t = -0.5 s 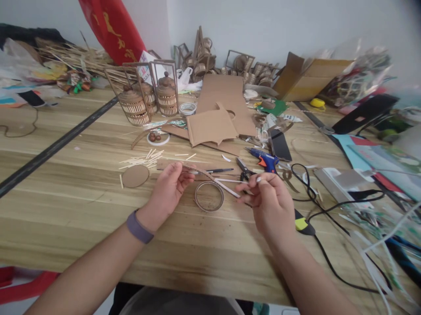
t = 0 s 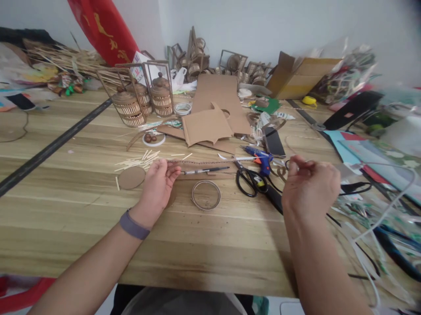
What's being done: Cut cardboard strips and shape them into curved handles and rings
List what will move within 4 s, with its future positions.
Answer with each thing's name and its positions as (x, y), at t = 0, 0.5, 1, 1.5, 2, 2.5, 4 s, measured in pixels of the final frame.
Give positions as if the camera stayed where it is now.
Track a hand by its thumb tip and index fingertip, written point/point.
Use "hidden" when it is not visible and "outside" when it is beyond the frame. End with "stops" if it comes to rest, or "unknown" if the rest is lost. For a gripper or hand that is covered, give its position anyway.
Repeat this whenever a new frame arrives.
long thin cardboard strip: (205, 164) (211, 158) (221, 169) (229, 175) (227, 186) (236, 205) (242, 203)
round cardboard disc: (153, 196) (153, 196) (153, 196) (153, 196) (161, 195) (166, 195) (195, 195)
left hand: (168, 155)/(168, 163) (168, 155)/(166, 163) (175, 158)/(177, 166) (187, 164)/(184, 169) (187, 165)/(187, 165) (172, 194)/(162, 184) (203, 198)/(205, 197)
right hand: (310, 163)/(318, 168) (333, 163)/(331, 157) (283, 168)/(281, 157) (260, 170)/(258, 160) (215, 187)/(216, 187) (207, 209)/(208, 209) (209, 204)/(213, 205)

